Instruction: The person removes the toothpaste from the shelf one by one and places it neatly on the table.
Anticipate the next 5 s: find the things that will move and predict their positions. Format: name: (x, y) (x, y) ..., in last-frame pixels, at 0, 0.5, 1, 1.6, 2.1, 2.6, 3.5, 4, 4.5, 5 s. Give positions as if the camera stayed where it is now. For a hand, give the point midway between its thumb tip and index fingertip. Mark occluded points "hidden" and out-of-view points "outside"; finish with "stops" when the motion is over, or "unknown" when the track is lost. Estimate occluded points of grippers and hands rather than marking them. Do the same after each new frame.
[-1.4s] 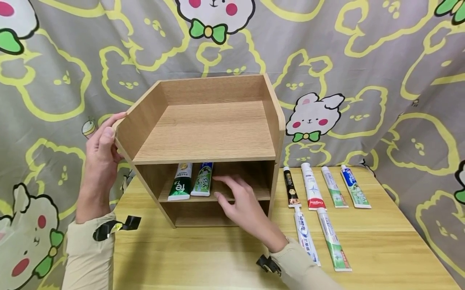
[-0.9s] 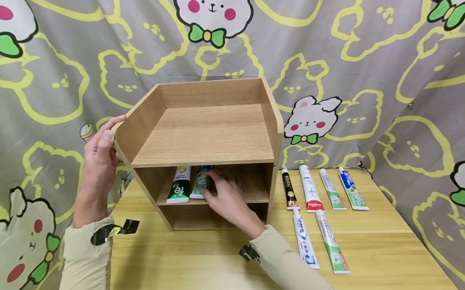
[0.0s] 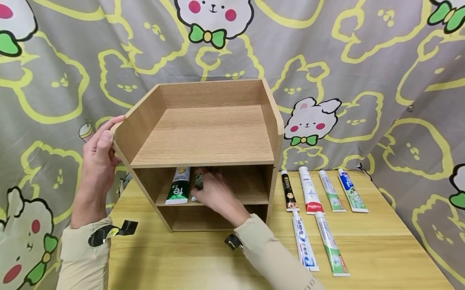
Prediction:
blue and green Crest toothpaste tube: (199, 179) (201, 179) (203, 178) (201, 184) (201, 191) (200, 197) (201, 208) (207, 216) (215, 219) (229, 221)
right hand: (194, 181) (195, 182) (196, 178) (196, 186) (197, 194) (197, 204) (198, 222) (203, 231) (213, 237) (229, 239)

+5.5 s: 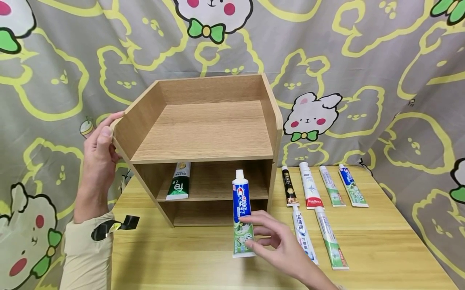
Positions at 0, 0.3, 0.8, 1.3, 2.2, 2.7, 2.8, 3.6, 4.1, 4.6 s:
blue and green Crest toothpaste tube: (242, 215) (249, 214) (267, 213) (282, 212) (302, 213) (321, 213) (325, 213) (344, 217) (346, 223) (349, 233)
right hand: (243, 232) (252, 233) (270, 231) (286, 230) (308, 231) (327, 228) (332, 227) (352, 230) (355, 233) (356, 240)

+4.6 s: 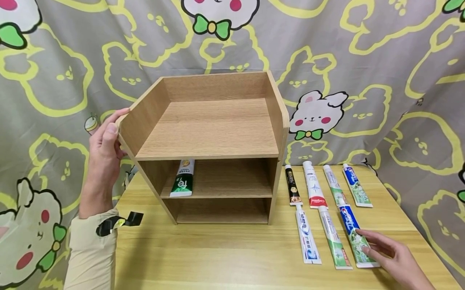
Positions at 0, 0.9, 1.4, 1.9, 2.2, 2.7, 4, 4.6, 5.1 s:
right hand: (361, 240) (366, 244) (367, 244) (369, 237) (365, 234) (346, 228) (276, 223) (248, 214) (227, 202)

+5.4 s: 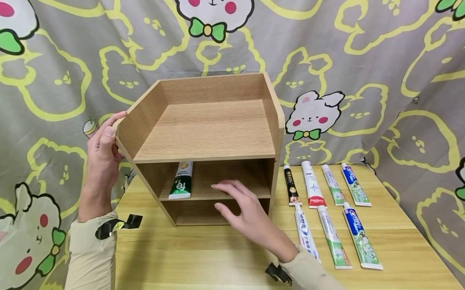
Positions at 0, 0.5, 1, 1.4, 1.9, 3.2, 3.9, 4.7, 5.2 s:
white and dark green toothpaste tube: (183, 175) (183, 175) (183, 175) (182, 175) (179, 176) (179, 184) (180, 192) (185, 201) (189, 208)
right hand: (213, 197) (195, 189) (183, 182) (175, 182) (174, 178) (175, 196) (178, 207) (184, 221) (189, 231)

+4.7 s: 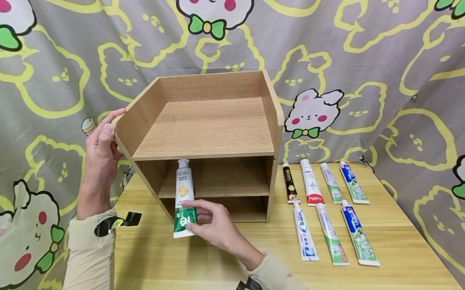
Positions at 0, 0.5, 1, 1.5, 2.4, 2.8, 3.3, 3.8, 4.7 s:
white and dark green toothpaste tube: (185, 198) (188, 205) (194, 208) (206, 209) (238, 205) (255, 203) (276, 201) (293, 199) (327, 196)
right hand: (183, 219) (189, 229) (197, 233) (211, 235) (246, 234) (265, 231) (285, 229) (304, 226) (338, 220)

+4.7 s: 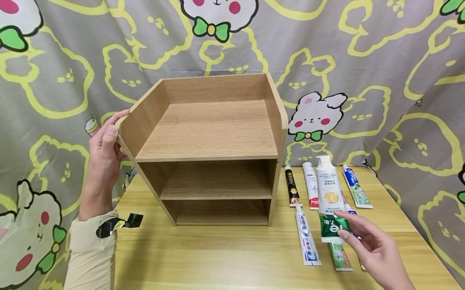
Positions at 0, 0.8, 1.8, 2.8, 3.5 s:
white and dark green toothpaste tube: (331, 200) (359, 206) (378, 222) (382, 239) (383, 238)
right hand: (341, 224) (374, 231) (398, 241) (400, 256) (395, 263)

